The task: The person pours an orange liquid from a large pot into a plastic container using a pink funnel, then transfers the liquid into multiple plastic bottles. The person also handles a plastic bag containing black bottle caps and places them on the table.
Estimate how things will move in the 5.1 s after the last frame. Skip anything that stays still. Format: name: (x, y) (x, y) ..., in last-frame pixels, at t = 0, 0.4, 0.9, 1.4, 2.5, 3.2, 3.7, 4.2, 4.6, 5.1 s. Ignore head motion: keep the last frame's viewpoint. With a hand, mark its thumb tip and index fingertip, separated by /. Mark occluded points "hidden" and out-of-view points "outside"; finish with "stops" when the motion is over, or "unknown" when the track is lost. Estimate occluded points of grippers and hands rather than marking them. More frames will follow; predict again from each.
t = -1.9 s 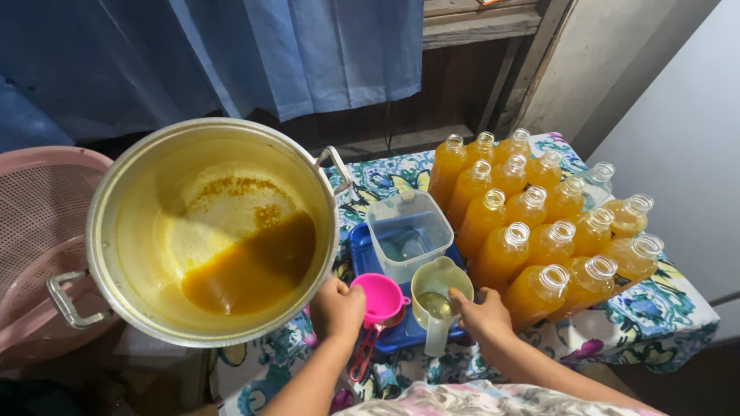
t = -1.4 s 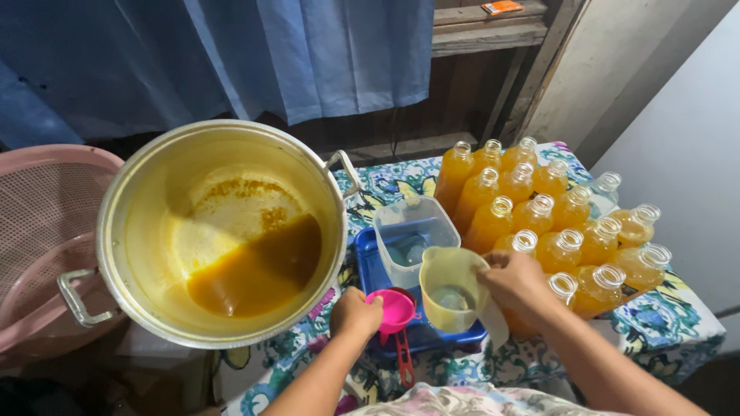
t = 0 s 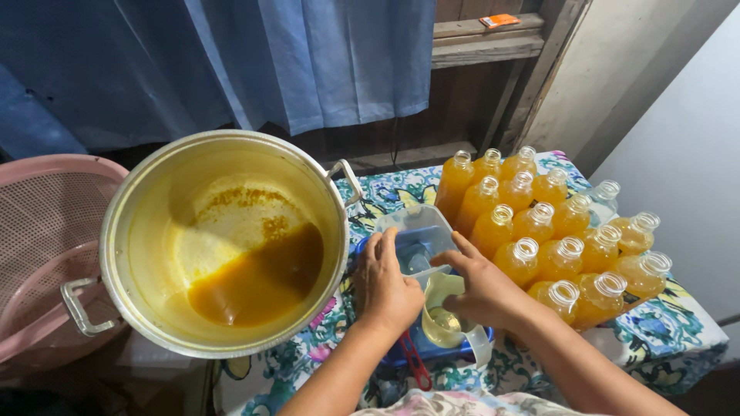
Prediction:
large aluminium pot: (224, 243) (224, 243) (224, 243) (224, 243) (234, 246) (247, 240) (242, 244) stops
translucent measuring jug: (446, 310) (446, 310) (446, 310) (446, 310) (446, 310) (446, 310) (446, 310) (446, 310) (423, 271) (378, 248)
left hand: (405, 277)/(392, 230) (403, 279)/(376, 233) (315, 281)/(308, 285) (242, 265)/(215, 246) (152, 274)/(69, 270) (198, 318)/(164, 339) (210, 323)/(200, 343) (300, 312)/(284, 344) (434, 317)/(427, 320) (376, 277)/(377, 288)
right hand: (449, 298)/(438, 258) (419, 289)/(423, 247) (342, 313)/(348, 287) (346, 264)/(353, 249) (349, 212)/(349, 217) (341, 250)/(336, 265) (451, 271)/(466, 267) (472, 279)/(458, 246) (458, 244)/(448, 234) (430, 280)/(428, 272)

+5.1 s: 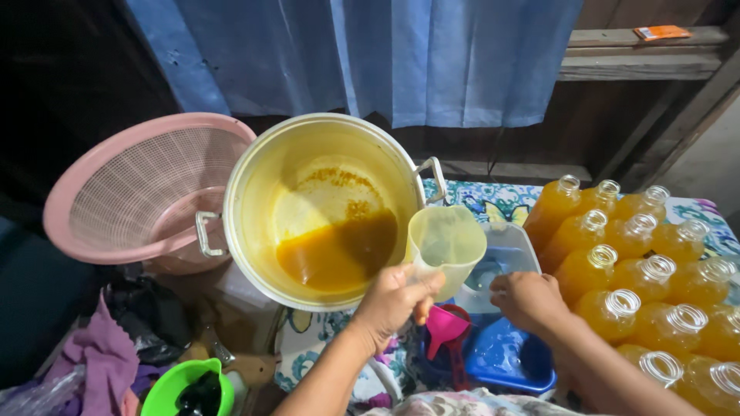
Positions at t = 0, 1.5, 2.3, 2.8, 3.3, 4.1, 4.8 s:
translucent measuring jug: (445, 248) (300, 240) (324, 254) (347, 251) (356, 237) (393, 216) (425, 233)
clear square plastic container: (497, 263) (497, 263) (497, 263) (497, 263) (497, 263) (479, 276) (478, 276)
left hand: (438, 278)/(436, 289) (325, 266)/(320, 265) (346, 283)/(341, 278) (354, 258)/(352, 264) (359, 235)/(352, 245) (394, 212)/(381, 222) (433, 238)/(411, 236)
right hand: (495, 300)/(495, 291) (391, 321)/(392, 278) (493, 245)/(520, 207) (497, 253)/(521, 221) (479, 275)/(503, 239) (502, 312)/(490, 301) (503, 291)/(502, 276)

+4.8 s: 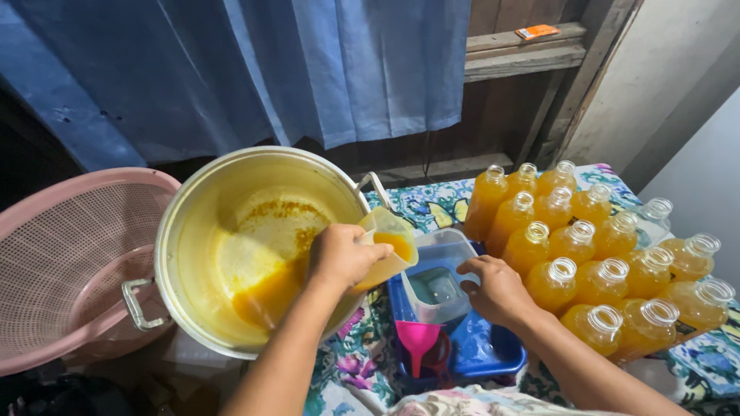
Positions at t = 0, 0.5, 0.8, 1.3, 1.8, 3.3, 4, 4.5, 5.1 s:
translucent measuring jug: (382, 248) (398, 246) (395, 245) (380, 244) (396, 232) (267, 272) (248, 291) (309, 294) (326, 273)
left hand: (390, 250)/(367, 252) (408, 252)/(386, 237) (412, 256)/(392, 244) (418, 254)/(410, 249) (430, 264)/(428, 259) (284, 278)/(268, 282) (288, 292)/(288, 292) (328, 292)/(315, 301) (323, 269)/(318, 277)
right hand: (463, 285)/(460, 271) (466, 284)/(462, 270) (466, 286)/(462, 272) (465, 287)/(464, 273) (466, 288)/(464, 274) (382, 316)/(360, 284) (377, 323)/(361, 293) (377, 323)/(362, 296) (386, 301)/(374, 285)

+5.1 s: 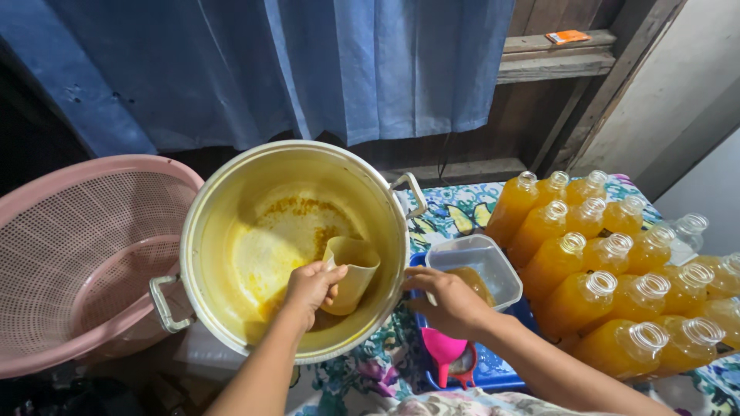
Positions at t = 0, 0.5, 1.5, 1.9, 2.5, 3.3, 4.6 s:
translucent measuring jug: (347, 273) (358, 255) (452, 263) (459, 268) (445, 267) (449, 241) (255, 286)
clear square plastic container: (474, 275) (461, 283) (475, 290) (480, 286) (482, 285) (492, 289) (470, 284)
left hand: (344, 269)/(339, 277) (343, 255)/(333, 267) (461, 257)/(442, 256) (478, 261)/(455, 251) (477, 268)/(467, 260) (482, 282)/(483, 280) (298, 285)/(291, 282)
right hand: (415, 306)/(402, 289) (466, 266)/(463, 255) (512, 262)/(506, 255) (518, 264)/(512, 257) (519, 268)/(513, 261) (516, 272)/(510, 266) (474, 217)/(462, 209)

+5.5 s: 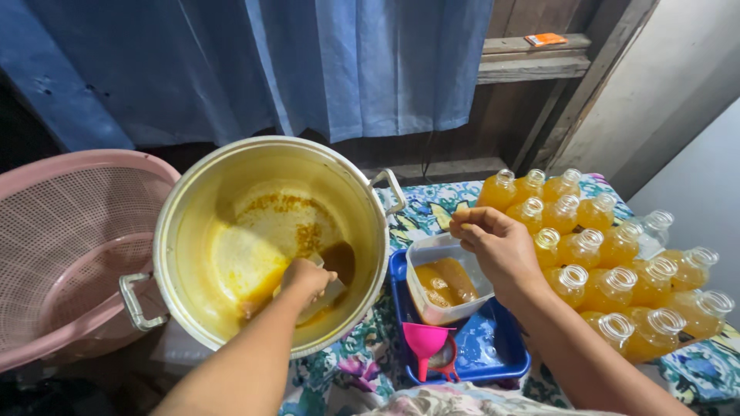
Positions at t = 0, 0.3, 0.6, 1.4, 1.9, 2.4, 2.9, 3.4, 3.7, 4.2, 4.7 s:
translucent measuring jug: (314, 287) (326, 269) (333, 253) (398, 241) (424, 248) (397, 240) (404, 236) (415, 231) (414, 230) (435, 225) (500, 280)
left hand: (335, 276)/(324, 286) (329, 258)/(324, 268) (327, 245)/(322, 255) (395, 227)/(377, 233) (426, 250)/(413, 241) (427, 250)/(421, 245) (432, 260)/(431, 255) (431, 275)/(435, 271) (429, 274)/(435, 270) (457, 245)/(436, 237) (468, 332)/(454, 320)
right hand: (463, 225)/(455, 219) (466, 227)/(458, 221) (465, 229)/(457, 221) (483, 235)/(475, 227) (493, 238)/(485, 232) (485, 259)/(480, 251) (479, 306)/(490, 274) (481, 305)/(490, 273) (479, 305)/(489, 273) (464, 242)/(447, 265) (536, 258)/(515, 253)

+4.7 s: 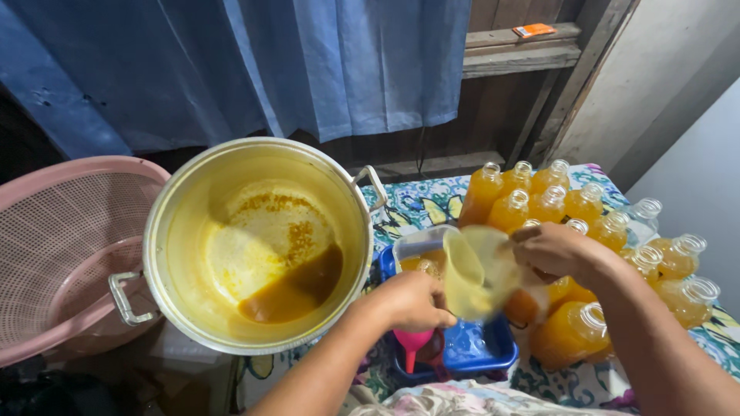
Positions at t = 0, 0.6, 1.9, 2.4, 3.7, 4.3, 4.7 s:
large aluminium pot: (258, 245) (258, 245) (264, 249) (276, 246) (341, 186) (352, 188) (362, 188)
translucent measuring jug: (481, 273) (478, 328) (481, 323) stops
left hand: (451, 325)/(438, 314) (424, 308)/(407, 300) (148, 285)/(111, 305) (169, 272)/(162, 246) (311, 172)/(313, 177) (369, 179)/(364, 192) (404, 182)/(391, 200)
right hand: (520, 251)/(501, 247) (511, 311)/(493, 304) (331, 316)/(328, 321) (358, 306)/(351, 298) (390, 293)/(382, 280) (395, 300)/(388, 288) (396, 303)/(388, 291)

